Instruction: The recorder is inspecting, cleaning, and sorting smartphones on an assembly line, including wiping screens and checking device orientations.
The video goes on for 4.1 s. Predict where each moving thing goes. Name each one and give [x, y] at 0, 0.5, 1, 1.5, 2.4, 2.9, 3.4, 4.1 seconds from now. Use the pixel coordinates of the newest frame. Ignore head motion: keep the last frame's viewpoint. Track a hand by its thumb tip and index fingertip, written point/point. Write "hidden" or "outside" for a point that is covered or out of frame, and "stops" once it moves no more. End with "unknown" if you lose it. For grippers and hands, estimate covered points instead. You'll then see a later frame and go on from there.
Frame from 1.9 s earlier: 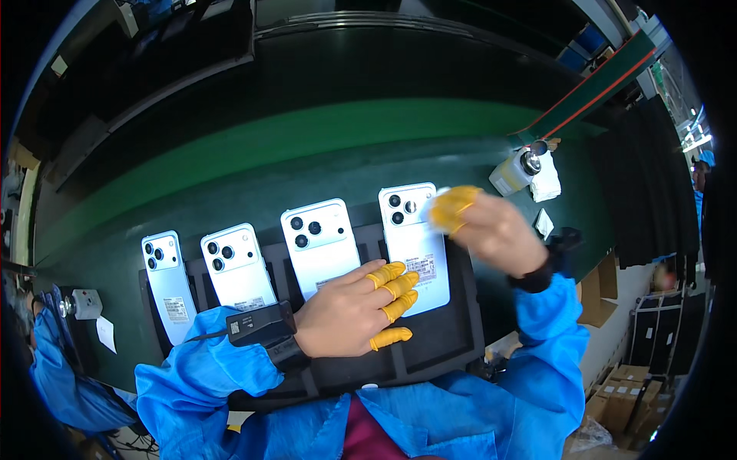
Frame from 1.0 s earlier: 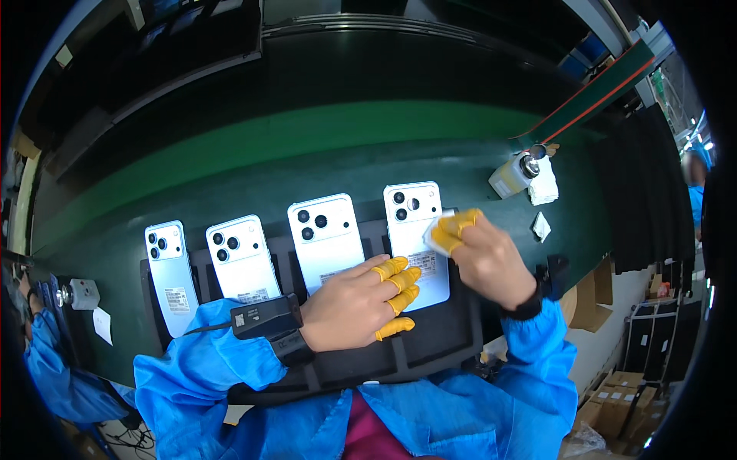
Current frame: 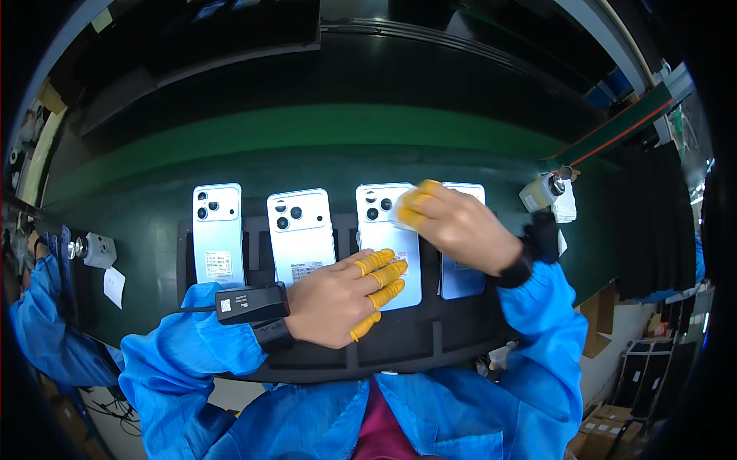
small crumpled white wipe: [402, 210] [444, 204] [416, 239] [359, 223] [370, 251] [248, 196] [286, 204] [259, 187]
left hand: [371, 315]/[399, 282] [359, 311]/[396, 285] [360, 312]/[386, 284] [323, 332]/[331, 288] [323, 329]/[335, 288] [250, 327]/[243, 280] [247, 329]/[245, 283] [243, 324]/[243, 282]
right hand: [415, 223]/[404, 214] [446, 220]/[438, 214] [433, 253]/[424, 245] [347, 236]/[335, 226] [370, 271]/[358, 261] [240, 214]/[228, 209] [263, 218]/[256, 214] [254, 206]/[245, 201]

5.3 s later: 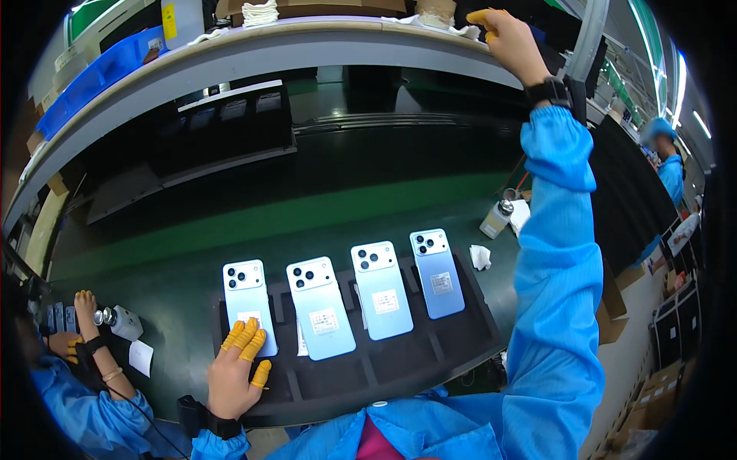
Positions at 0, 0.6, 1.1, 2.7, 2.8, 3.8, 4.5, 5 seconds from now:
white cleaning cloth: [468, 32] [501, 176] [479, 229] [423, 270] [425, 270] [427, 259] [416, 248] [427, 268]
left hand: [260, 367]/[260, 335] [263, 347]/[264, 321] [417, 329]/[426, 301] [433, 330]/[434, 312] stops
right hand: [484, 32]/[473, 17] [516, 170]/[503, 165] [479, 231]/[474, 218] [446, 284]/[433, 270] [449, 285]/[435, 270] [442, 270]/[434, 254] [437, 262]/[426, 245] [442, 276]/[431, 259]

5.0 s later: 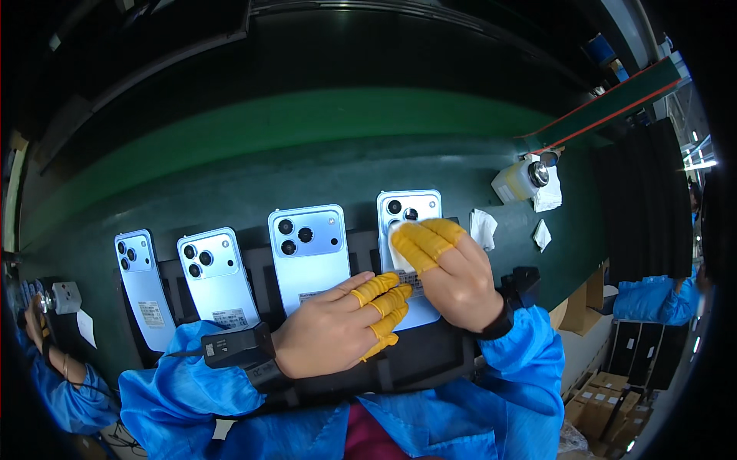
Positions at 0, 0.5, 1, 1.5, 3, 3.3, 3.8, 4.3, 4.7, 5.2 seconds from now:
white cleaning cloth: [398, 245] [388, 239] [410, 221] [474, 206] [401, 232] [415, 229] [425, 222] [344, 217] [341, 255] [286, 238]
left hand: [386, 340]/[393, 315] [389, 344]/[394, 313] [389, 340]/[399, 310] [331, 357]/[347, 313] [317, 347]/[325, 318] [318, 346]/[326, 317] [315, 344]/[324, 318] [318, 348]/[325, 316] [302, 353]/[324, 326] [301, 352]/[321, 326]
right hand: [418, 266]/[406, 241] [413, 263]/[400, 234] [431, 243]/[422, 218] [489, 222]/[487, 210] [438, 241]/[429, 235] [437, 239]/[429, 235] [450, 228]/[446, 228] [383, 221]/[368, 212] [355, 265]/[346, 253] [331, 267]/[308, 245]

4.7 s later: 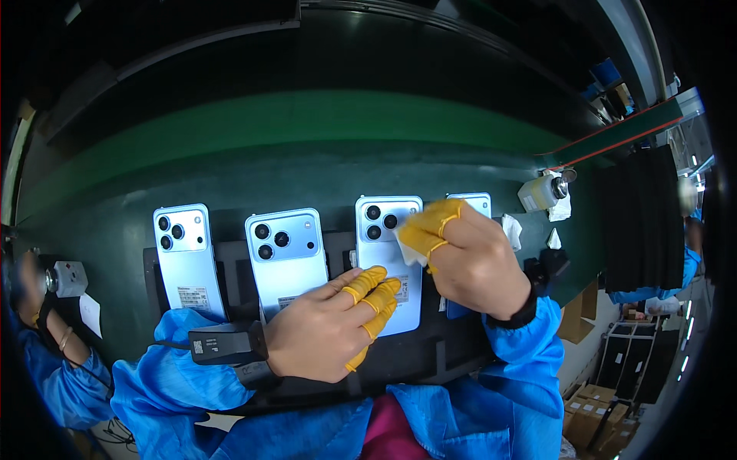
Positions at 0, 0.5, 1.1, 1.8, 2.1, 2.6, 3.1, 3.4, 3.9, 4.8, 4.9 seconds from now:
white cleaning cloth: [410, 244] [361, 225] [398, 247] [370, 242] [402, 262] [303, 242] [324, 266] [289, 263] [222, 235] [231, 249] [264, 226]
left hand: [354, 342]/[378, 314] [355, 340]/[377, 314] [351, 337]/[382, 311] [362, 340]/[371, 319] [340, 347]/[363, 320] [298, 351]/[317, 317] [303, 359]/[313, 326] [287, 359]/[297, 339] [240, 366]/[234, 324] [243, 356]/[237, 321] [241, 354]/[235, 320]
right hand: [421, 254]/[416, 242] [401, 255]/[386, 232] [416, 262]/[415, 253] [397, 272]/[392, 260] [424, 278]/[411, 263] [330, 260]/[319, 255] [348, 284]/[330, 269] [323, 290]/[312, 283] [249, 230]/[231, 225] [258, 252]/[242, 246] [304, 224]/[281, 219]

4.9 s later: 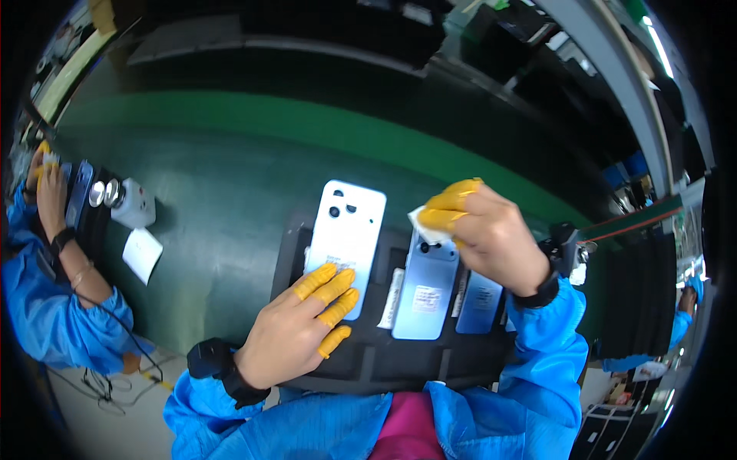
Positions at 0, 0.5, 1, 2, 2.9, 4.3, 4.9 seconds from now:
light blue smartphone: [346, 246] [346, 246] [346, 246] [417, 391] [365, 337] [426, 407] [426, 407]
light blue smartphone: [427, 284] [427, 284] [427, 284] [427, 284] [427, 284] [432, 293] [478, 397]
light blue smartphone: [480, 299] [480, 299] [480, 299] [480, 299] [480, 299] [511, 285] [481, 324]
light blue smartphone: [528, 268] [528, 268] [528, 268] [551, 346] [566, 289] [568, 363] [568, 363]
white cleaning cloth: [427, 225] [647, 101] hidden hidden hidden hidden hidden
left hand: [338, 333]/[353, 298] [329, 324]/[346, 292] [336, 306]/[350, 276] [396, 377]/[424, 345] [257, 276]/[331, 262] [450, 240]/[420, 196] [443, 391]/[500, 351]
right hand: [459, 231]/[446, 223] [662, 108]/[656, 93] [529, 241]/[550, 218] [516, 360]/[562, 338] [596, 275]/[584, 260] [512, 317]/[574, 252] [480, 366]/[547, 317]

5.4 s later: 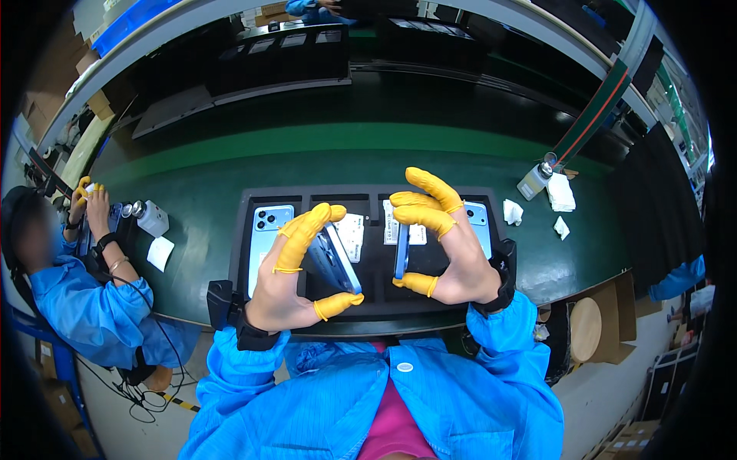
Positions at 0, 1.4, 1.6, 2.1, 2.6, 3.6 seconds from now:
light blue smartphone: [336, 260] [363, 291] [366, 300] [367, 299] [352, 289] [329, 227]
light blue smartphone: [402, 248] [399, 256] [398, 257] [393, 265] [403, 244] [412, 214]
left hand: [353, 296]/[329, 209] [369, 315]/[394, 257] [363, 321]/[393, 267] [365, 318]/[393, 262] [363, 321]/[382, 261] [341, 189]/[317, 149]
right hand: [400, 281]/[399, 207] [399, 290]/[404, 217] [401, 289]/[404, 217] [395, 289]/[394, 212] [405, 280]/[412, 195] [408, 253]/[425, 163]

